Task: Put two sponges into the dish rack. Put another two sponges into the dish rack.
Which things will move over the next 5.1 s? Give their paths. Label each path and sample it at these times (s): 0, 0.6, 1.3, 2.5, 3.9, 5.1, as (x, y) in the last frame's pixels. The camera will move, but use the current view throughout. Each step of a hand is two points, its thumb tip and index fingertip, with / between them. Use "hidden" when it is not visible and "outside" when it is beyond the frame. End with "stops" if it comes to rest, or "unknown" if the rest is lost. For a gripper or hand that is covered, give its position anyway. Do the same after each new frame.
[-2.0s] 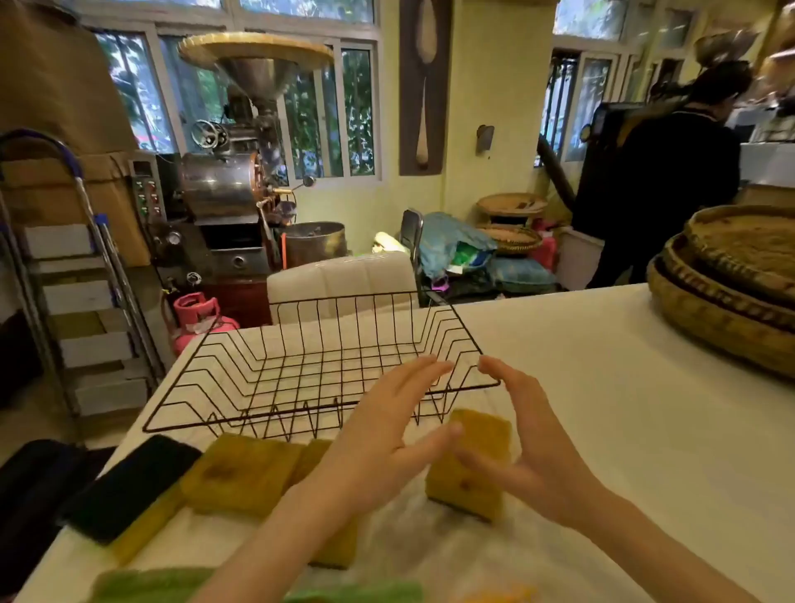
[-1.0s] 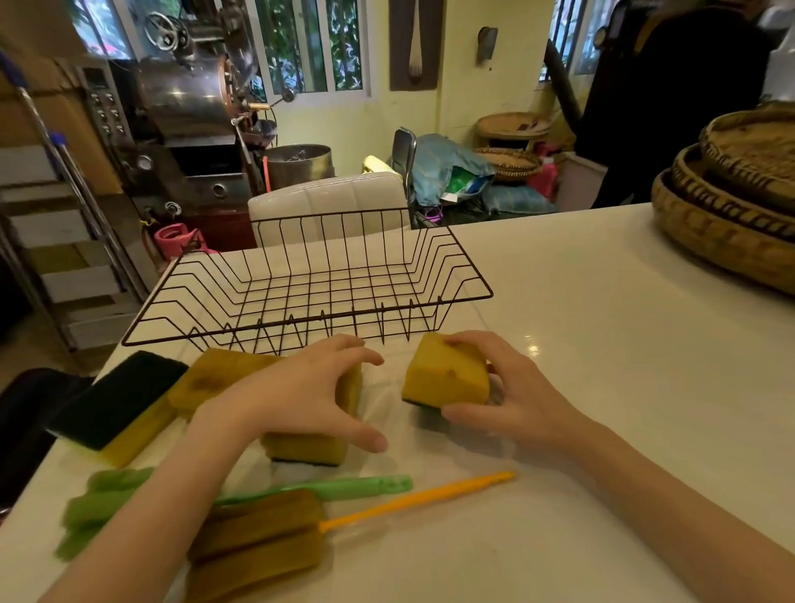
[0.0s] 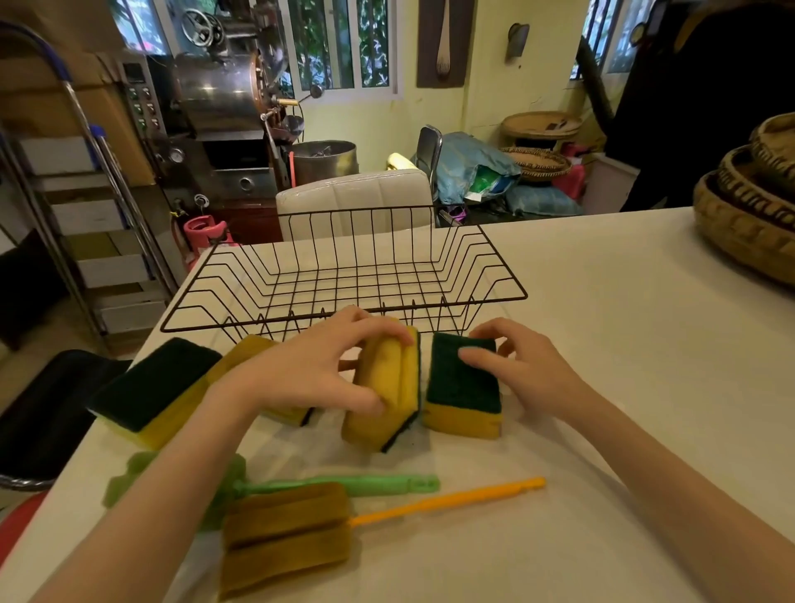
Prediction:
yellow sponge with green scouring pad: (463, 384) (483, 380) (477, 379) (388, 226) (322, 272) (319, 274)
yellow sponge with green scouring pad: (384, 389) (403, 379) (404, 386) (304, 241) (276, 280) (274, 278)
left hand: (387, 409)/(426, 341) (365, 418)/(378, 375) (418, 424)/(426, 362) (307, 268)/(322, 215) (281, 293)/(285, 262) (245, 297)/(234, 197)
right hand: (460, 344)/(463, 335) (479, 341)/(477, 321) (462, 425)/(456, 362) (401, 255)/(381, 200) (326, 286)/(306, 259) (223, 313)/(193, 220)

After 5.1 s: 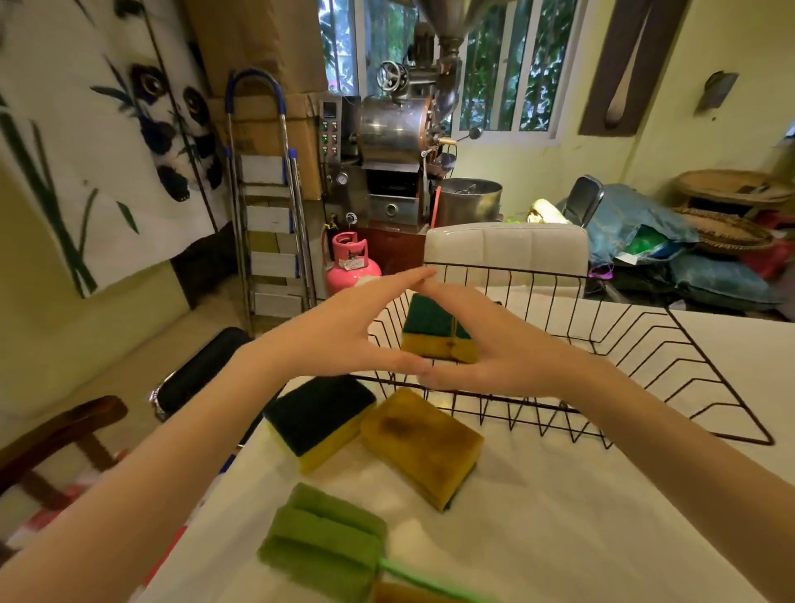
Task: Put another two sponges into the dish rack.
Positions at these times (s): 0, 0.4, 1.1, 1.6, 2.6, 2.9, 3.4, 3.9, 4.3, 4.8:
stained yellow sponge with green pad: (422, 445) (422, 445) (417, 450) (419, 460) (428, 445) (526, 327) (646, 261) (627, 305) (603, 321) (586, 335)
yellow sponge with dark green pad: (319, 419) (319, 419) (330, 414) (329, 420) (292, 426) (396, 298) (553, 265) (562, 330) (554, 336) (546, 336)
left hand: (433, 363)/(440, 258) (365, 446)/(354, 354) (329, 449)/(336, 396) (329, 463)/(332, 399) (264, 485)/(293, 406) (386, 350)/(386, 268) (562, 276)/(539, 254) (594, 331)/(558, 305) (579, 347)/(544, 312) (554, 351)/(540, 319)
right hand: (409, 374)/(399, 274) (417, 490)/(396, 427) (433, 495)/(418, 433) (460, 430)/(455, 444) (444, 520)/(432, 428) (525, 397)/(541, 315) (615, 298)/(663, 263) (590, 329)/(641, 299) (579, 347)/(611, 304) (568, 357)/(594, 316)

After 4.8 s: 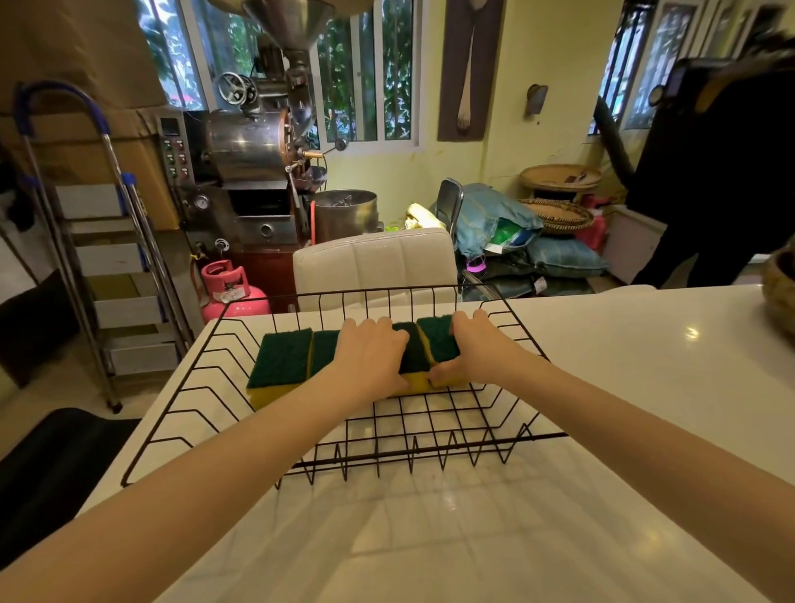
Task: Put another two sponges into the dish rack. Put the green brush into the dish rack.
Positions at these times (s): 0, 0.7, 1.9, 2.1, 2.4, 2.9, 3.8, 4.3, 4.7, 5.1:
green sponge brush: outside outside outside outside outside outside (334, 402) (339, 415) (337, 417) (344, 418)
left hand: (415, 371)/(398, 339) (380, 378)/(406, 335) (415, 498)/(422, 368) outside/(378, 490) outside/(249, 565) outside (292, 420)/(307, 370) (298, 434)/(310, 384) (304, 427)/(311, 378) (294, 457)/(308, 392)
right hand: (427, 375)/(447, 326) (454, 369)/(444, 336) (410, 454)/(410, 322) outside/(382, 468) outside/(318, 594) outside (405, 397)/(397, 408) (409, 408)/(387, 419) (400, 404)/(383, 402) (384, 433)/(354, 399)

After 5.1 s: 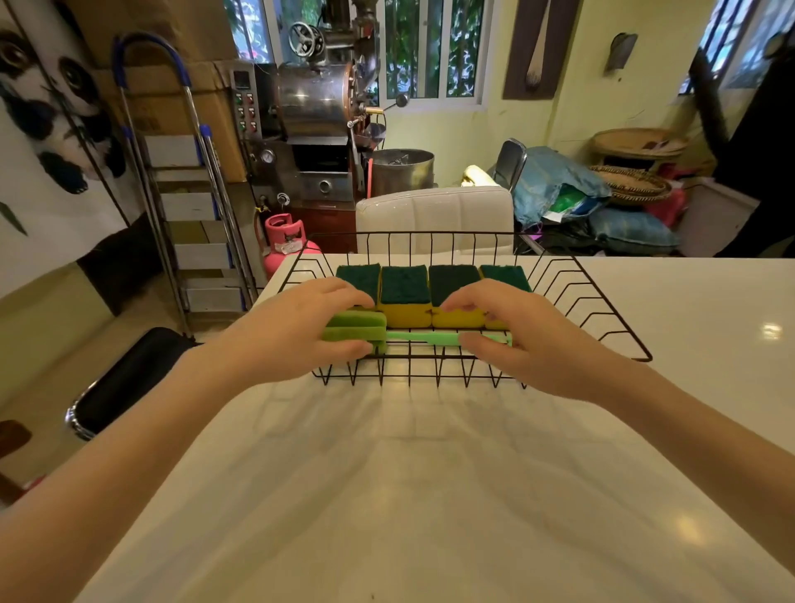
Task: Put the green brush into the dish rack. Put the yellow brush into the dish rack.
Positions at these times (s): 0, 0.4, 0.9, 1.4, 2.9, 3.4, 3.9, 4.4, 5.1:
yellow sponge brush with orange handle: outside outside outside outside (531, 221) (463, 283) (457, 342) (458, 356) (459, 354)
left hand: (379, 344)/(389, 299) (443, 526)/(456, 372) outside/(488, 539) outside/(472, 573) (455, 266)/(471, 250) (401, 309)/(418, 299) (401, 349)/(415, 343) (396, 352)/(413, 350) (426, 333)/(450, 321)
right hand: (455, 332)/(431, 303) (470, 464)/(438, 380) outside/(445, 556) outside (490, 242)/(485, 230) (503, 309)/(473, 294) (522, 356)/(500, 318) (521, 357)/(503, 331) (522, 269)/(498, 234)

